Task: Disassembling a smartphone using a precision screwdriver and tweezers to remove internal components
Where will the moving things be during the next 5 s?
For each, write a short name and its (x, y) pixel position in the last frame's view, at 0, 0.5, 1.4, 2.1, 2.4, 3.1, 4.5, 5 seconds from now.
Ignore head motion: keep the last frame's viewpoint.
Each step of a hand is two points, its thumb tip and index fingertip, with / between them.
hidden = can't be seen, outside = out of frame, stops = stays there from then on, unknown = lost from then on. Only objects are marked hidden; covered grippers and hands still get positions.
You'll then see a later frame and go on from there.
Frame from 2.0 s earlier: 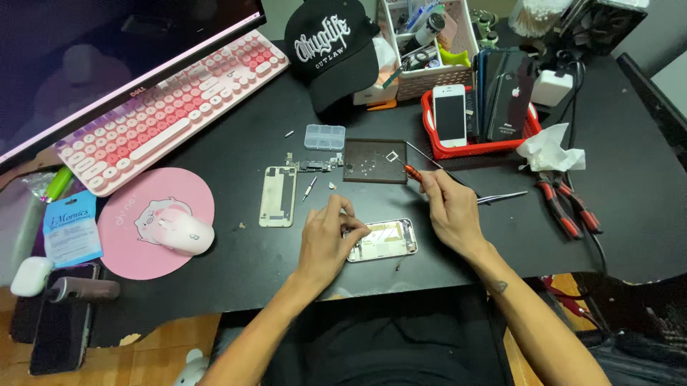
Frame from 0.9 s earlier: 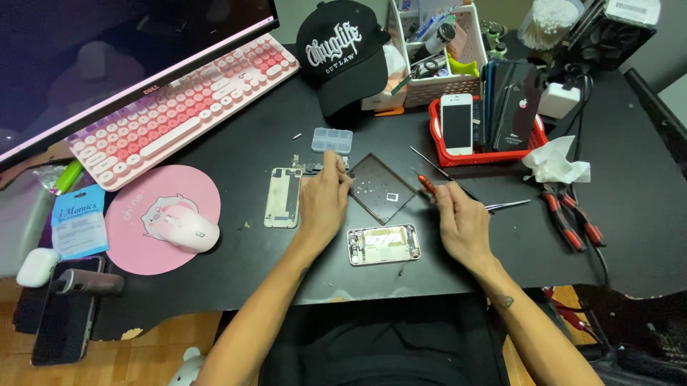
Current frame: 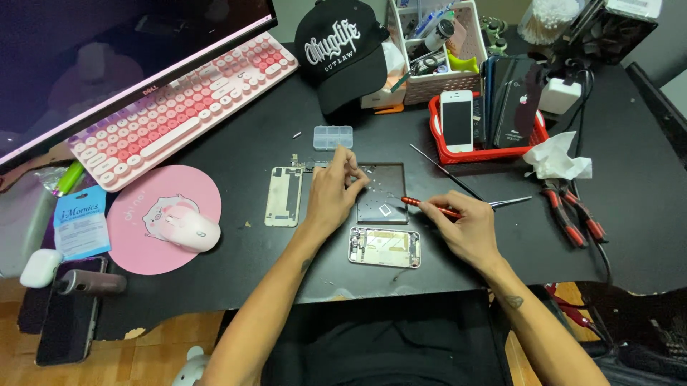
left hand: (368, 183)/(356, 170) (362, 171)/(347, 163) (342, 171)/(333, 165) (361, 193)/(358, 175) (357, 190)/(355, 173) (357, 192)/(358, 172) (377, 223)/(378, 187) (369, 211)/(362, 181)

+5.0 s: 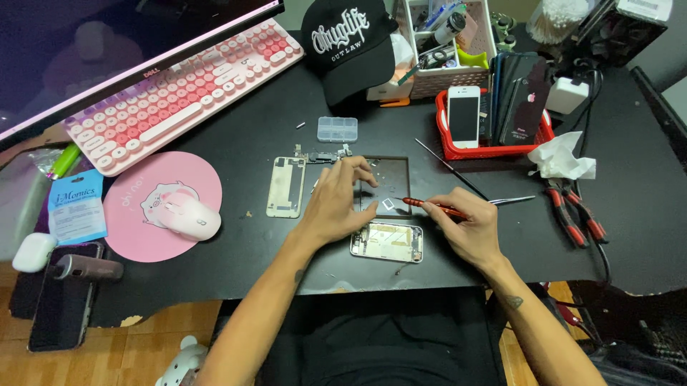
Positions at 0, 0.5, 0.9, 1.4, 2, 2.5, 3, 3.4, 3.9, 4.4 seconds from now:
red precision screwdriver: (428, 206) (427, 233) (423, 239) stops
left hand: (373, 205)/(368, 174) (345, 224)/(347, 207) (369, 245)/(371, 221) (379, 248)/(379, 223) (381, 242)/(376, 221) (381, 239)/(378, 213) (377, 239)/(380, 208) (378, 241)/(383, 210) stops
right hand: (424, 203)/(425, 203) (424, 232)/(423, 233) (421, 235)/(419, 237) (421, 238)/(419, 240) (421, 238)/(419, 240) (424, 233)/(422, 235) (424, 234)/(423, 232) (420, 235)/(419, 234) (421, 235)/(419, 235) (417, 239)/(415, 236)

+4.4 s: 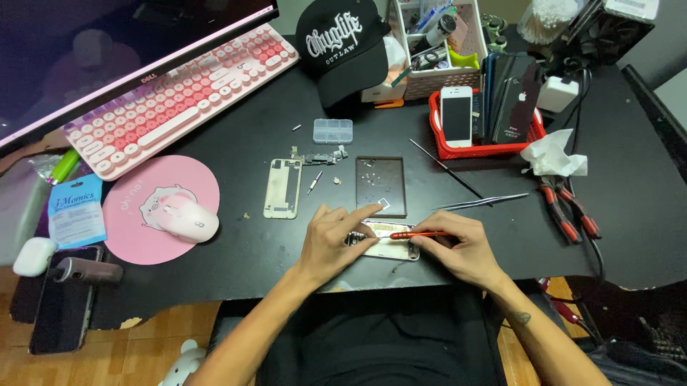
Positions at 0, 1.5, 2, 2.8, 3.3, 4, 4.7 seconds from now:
red precision screwdriver: (415, 235) (416, 230) (398, 230) (392, 233) stops
left hand: (378, 237)/(381, 206) (381, 271)/(365, 191) (367, 267)/(350, 190) (371, 271)/(346, 181) stops
right hand: (411, 237)/(409, 234) (415, 230)/(410, 229) (399, 231)/(393, 228) (391, 234)/(386, 232) stops

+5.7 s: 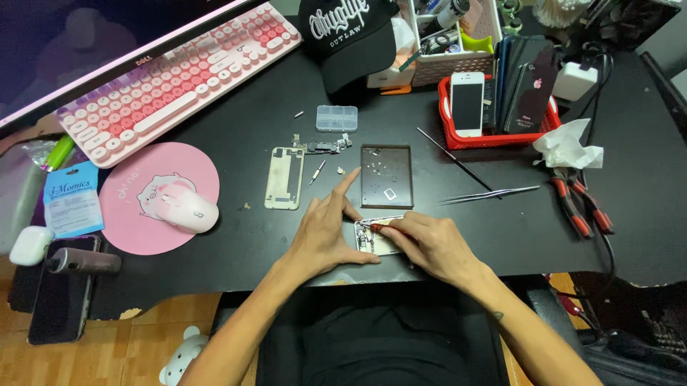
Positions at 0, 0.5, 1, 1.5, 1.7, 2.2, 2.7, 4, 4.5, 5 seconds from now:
red precision screwdriver: (391, 231) (391, 229) (391, 229) (391, 231) (390, 231) (391, 231) (390, 231) (392, 230) (428, 223) (421, 232)
right hand: (384, 229)/(385, 229) (381, 230)/(381, 227) (381, 232)/(381, 226) (380, 235)/(377, 227) (379, 232)/(378, 230) (382, 234)/(379, 226) (382, 237)/(378, 227) (382, 235)/(375, 226) (407, 239)/(410, 218) (404, 236)/(401, 224)

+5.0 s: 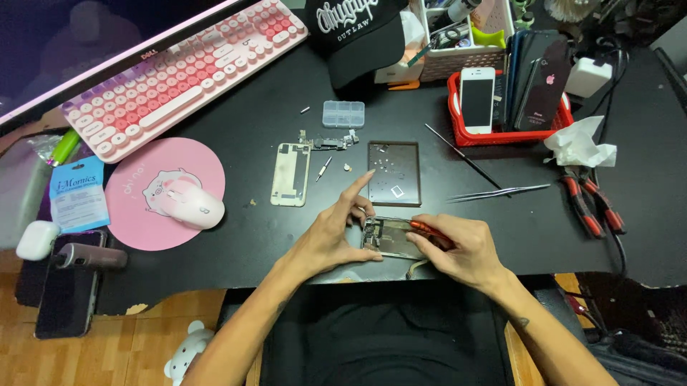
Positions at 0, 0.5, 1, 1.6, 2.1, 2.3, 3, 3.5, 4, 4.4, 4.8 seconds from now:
red precision screwdriver: (429, 231) (443, 234) (450, 233) (475, 207) (485, 192) (488, 188) (483, 224) (477, 225) (445, 248) (426, 246) (423, 168)
opened white smartphone: (399, 238) (402, 238) (407, 234) (434, 214) (448, 204) (452, 202) (438, 240) (431, 237) (400, 251) (381, 237) (380, 237)
left hand: (379, 260)/(368, 175) (380, 260)/(360, 174) (376, 222)/(347, 162) (350, 199)/(348, 171) (361, 230)/(366, 195) (364, 237)/(370, 201) (382, 193)/(367, 170) (364, 154)/(364, 128) (391, 200)/(374, 115) (380, 216)/(367, 112) (378, 218)/(367, 114)
right hand: (412, 234)/(409, 222) (429, 286)/(423, 227) (432, 244)/(428, 235) (457, 216)/(464, 220) (473, 205)/(471, 204) (478, 205)/(474, 201) (458, 237)/(469, 241) (455, 243)/(463, 240) (431, 258)/(422, 246) (422, 251)/(405, 236) (410, 166)/(407, 157)

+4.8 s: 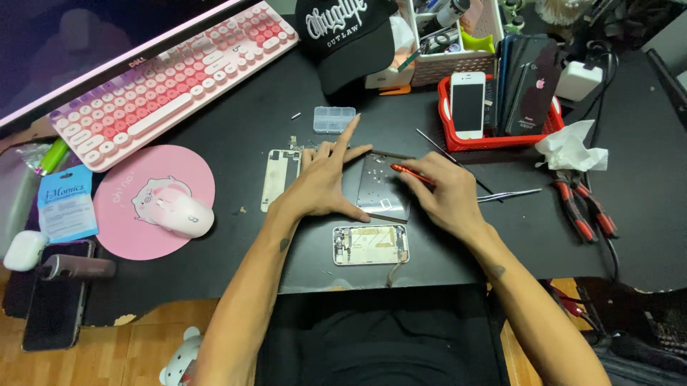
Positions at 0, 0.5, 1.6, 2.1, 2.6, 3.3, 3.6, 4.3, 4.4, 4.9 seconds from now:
red precision screwdriver: (413, 175) (400, 167) (404, 169) (412, 165) (417, 201) stops
right hand: (401, 173)/(398, 164) (389, 167)/(386, 160) (392, 168)/(388, 161) (401, 166)/(398, 156) (409, 205)/(405, 197) (404, 201)/(399, 196) (404, 200)/(399, 195) (409, 196)/(405, 189) (409, 196)/(405, 191) (406, 199)/(403, 196)

